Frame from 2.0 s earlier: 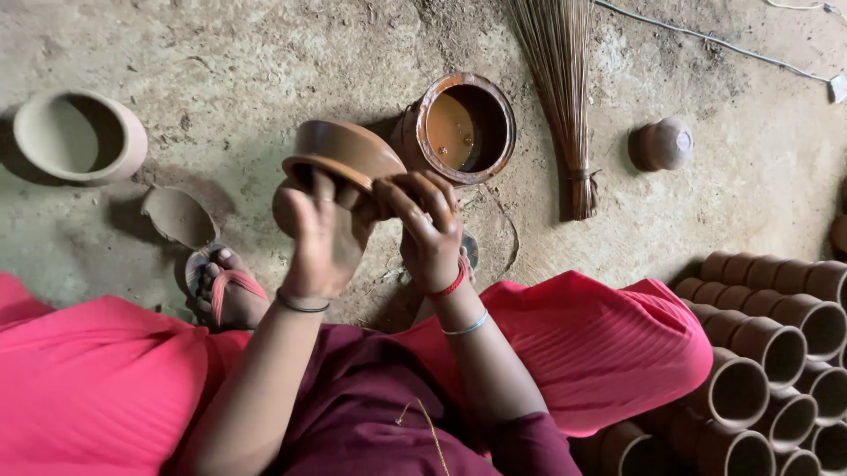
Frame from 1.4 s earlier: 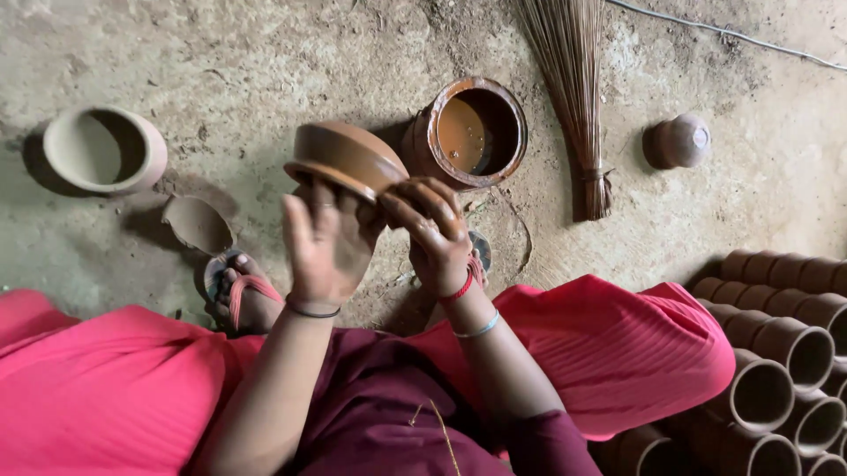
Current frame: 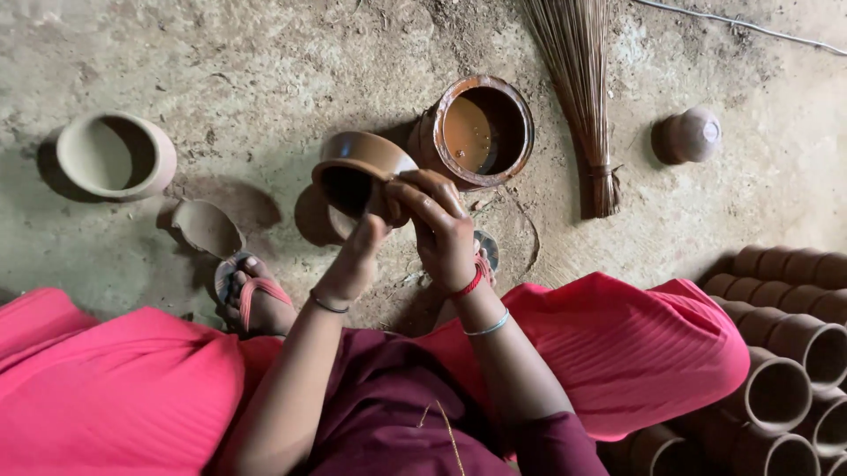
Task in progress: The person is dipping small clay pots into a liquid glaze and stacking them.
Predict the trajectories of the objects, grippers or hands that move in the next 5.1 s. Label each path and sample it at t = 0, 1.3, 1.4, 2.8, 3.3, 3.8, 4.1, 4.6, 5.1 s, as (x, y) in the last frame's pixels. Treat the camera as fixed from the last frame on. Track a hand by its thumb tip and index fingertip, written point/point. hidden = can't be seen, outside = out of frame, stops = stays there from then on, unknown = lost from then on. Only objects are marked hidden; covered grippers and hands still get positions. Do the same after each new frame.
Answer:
small brown glazed clay pot: (364, 175) (355, 170) (350, 183) (334, 222) stops
small glaze-soaked rag: (392, 204) (405, 200) (402, 203) (415, 200) (353, 253) (332, 204) (411, 211) (347, 209) (417, 237)
left hand: (397, 229)/(393, 179) (325, 215)/(356, 165) (367, 235)/(369, 182) (314, 138)/(308, 124) (285, 172)/(308, 177) (297, 157)/(309, 156) (300, 153)/(312, 154) (299, 148)/(315, 150) (299, 155)/(315, 155)
right hand: (407, 208)/(396, 187) (420, 208)/(414, 187) (417, 210)/(410, 188) (411, 205)/(421, 189) (364, 262)/(338, 251) (353, 216)/(320, 201) (407, 228)/(390, 210) (346, 222)/(345, 194) (410, 217)/(408, 212)

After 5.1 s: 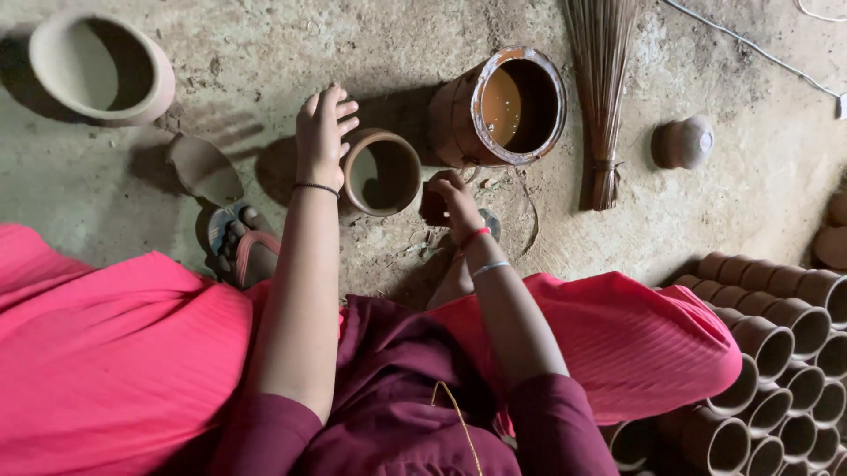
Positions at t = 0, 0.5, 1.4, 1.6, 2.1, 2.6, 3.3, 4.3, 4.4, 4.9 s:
small brown glazed clay pot: (380, 173) (430, 176) outside (611, 447) (604, 449) outside stops
small round clay pot: (101, 69) (101, 69) (101, 69) (101, 69) (101, 69) (101, 69) (101, 69) (284, 99) (297, 101) (495, 217)
small glaze-soaked rag: (435, 204) (434, 198) (635, 441) (544, 418) (552, 432) (635, 408) (545, 148) (569, 122) (565, 122) (560, 135)
left hand: (334, 89)/(346, 93) (324, 130)/(324, 137) (326, 139)/(300, 157) (287, 125)/(276, 119) (307, 133)/(289, 117) (306, 150)/(299, 126) (323, 155)/(299, 133) unknown
right hand: (432, 182)/(430, 176) (422, 179)/(421, 202) (672, 463)/(661, 439) (570, 434)/(566, 423) (576, 446)/(564, 448) (657, 425)/(646, 423) (540, 160)/(537, 156) (556, 147)/(559, 104) (555, 140)/(553, 114) (545, 148)/(544, 147)

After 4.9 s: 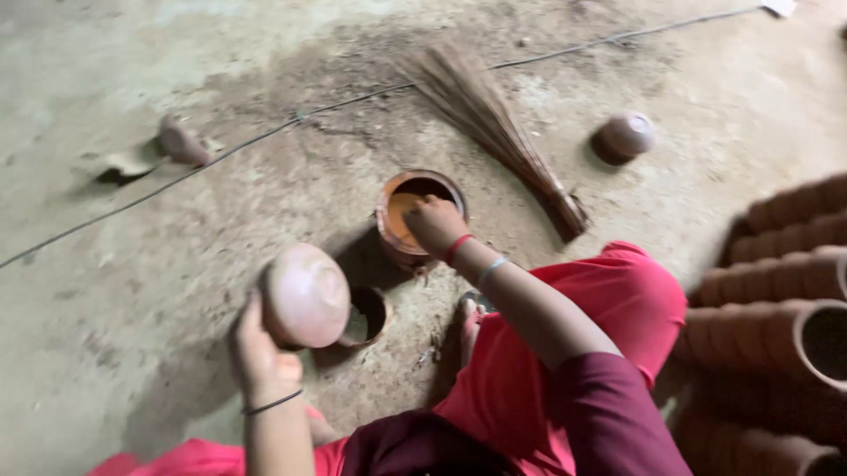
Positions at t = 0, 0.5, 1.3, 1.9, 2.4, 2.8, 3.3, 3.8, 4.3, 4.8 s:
small round clay pot: (306, 296) (300, 296) (293, 296) (308, 302) (326, 303) (319, 304) (344, 313) (311, 303) (317, 300) (302, 286)
small glaze-soaked rag: (416, 212) (334, 274) (319, 269) (356, 274) (358, 277) (360, 280) (348, 276) (337, 272) (353, 271) (340, 285)
left hand: (243, 293)/(261, 279) (239, 315)/(265, 285) (215, 333)/(258, 293) (231, 320)/(288, 288) (246, 323)/(285, 291) (295, 296)/(324, 291) (311, 332)/(312, 352) (270, 293)/(298, 286) (287, 296)/(306, 286) (279, 290)/(309, 302)
right hand: (413, 225)/(414, 225) (362, 278)/(331, 248) (334, 283)/(307, 266) (355, 280)/(330, 257) (366, 302)/(351, 286) (364, 282)/(348, 259) (371, 297)/(358, 289) (351, 294)/(328, 269) (368, 291)/(332, 272) (356, 298)/(337, 274)

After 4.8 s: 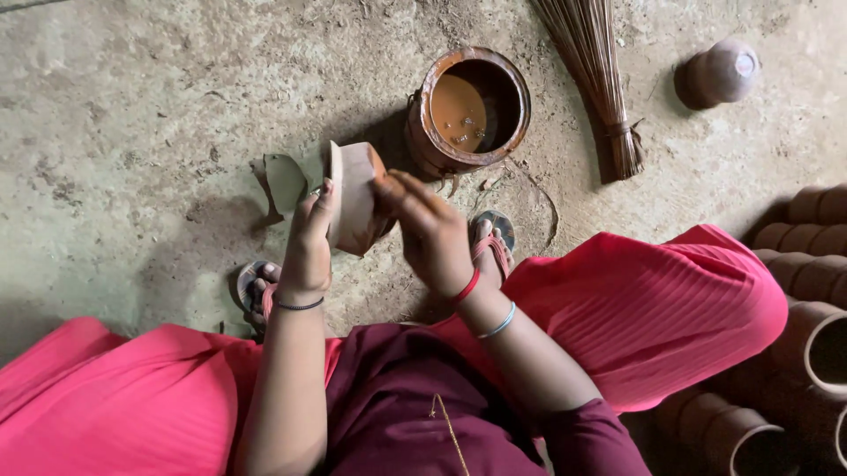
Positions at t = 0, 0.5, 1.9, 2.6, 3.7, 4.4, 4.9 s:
small round clay pot: (357, 197) (383, 225) (357, 193) (339, 176) (348, 174) (344, 166) (357, 184)
small glaze-soaked rag: (386, 194) (433, 207) (406, 214) (377, 215) (387, 189) (394, 209) (381, 209)
left hand: (314, 185)/(345, 206) (366, 218)/(341, 252) (270, 192)/(364, 168) (242, 190)/(327, 146) (403, 251)/(382, 179) (291, 204)/(339, 151) (373, 237)/(385, 180)
right hand: (402, 214)/(387, 180) (416, 204)/(405, 180) (411, 230)/(392, 200) (402, 227)/(375, 204) (395, 198)/(366, 178) (405, 213)/(385, 199) (398, 204)/(382, 186)

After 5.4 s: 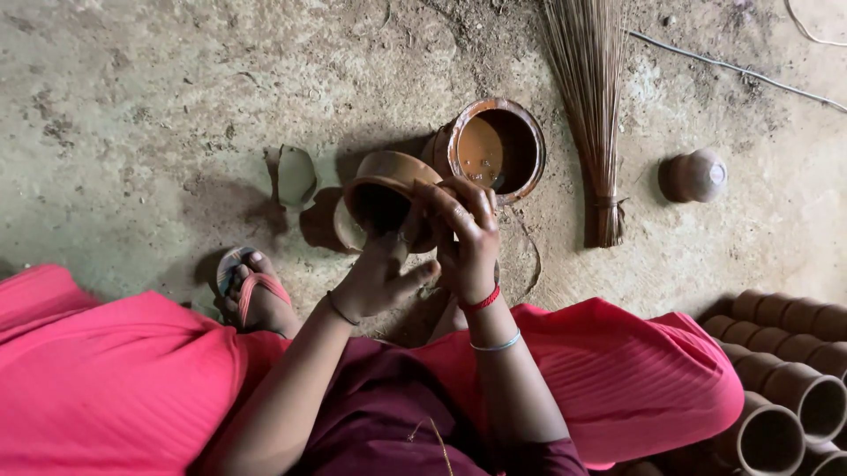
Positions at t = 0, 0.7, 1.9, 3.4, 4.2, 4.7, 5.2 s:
small round clay pot: (393, 201) (366, 192) (367, 218) (367, 218) (367, 218) (367, 218) (390, 225)
small glaze-soaked rag: (426, 218) (415, 218) (342, 192) (401, 232) (361, 264) (439, 241) (433, 245)
left hand: (428, 262)/(418, 198) (311, 183)/(357, 161) (316, 227)/(314, 218) (327, 215)/(333, 208) (331, 212)/(335, 207) (333, 214)/(338, 211) (339, 218)/(341, 212)
right hand: (436, 218)/(426, 189) (410, 221)/(416, 195) (362, 208)/(322, 195) (405, 250)/(384, 245) (365, 273)/(356, 254) (435, 248)/(437, 224) (419, 234)/(422, 235)

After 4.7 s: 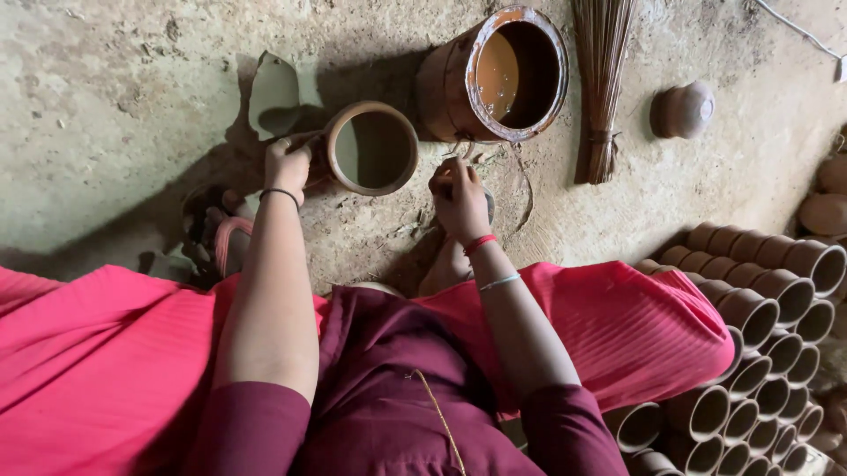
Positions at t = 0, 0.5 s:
small round clay pot: (371, 148) (386, 158)
right hand: (437, 190)/(441, 163) (419, 172)/(421, 173)

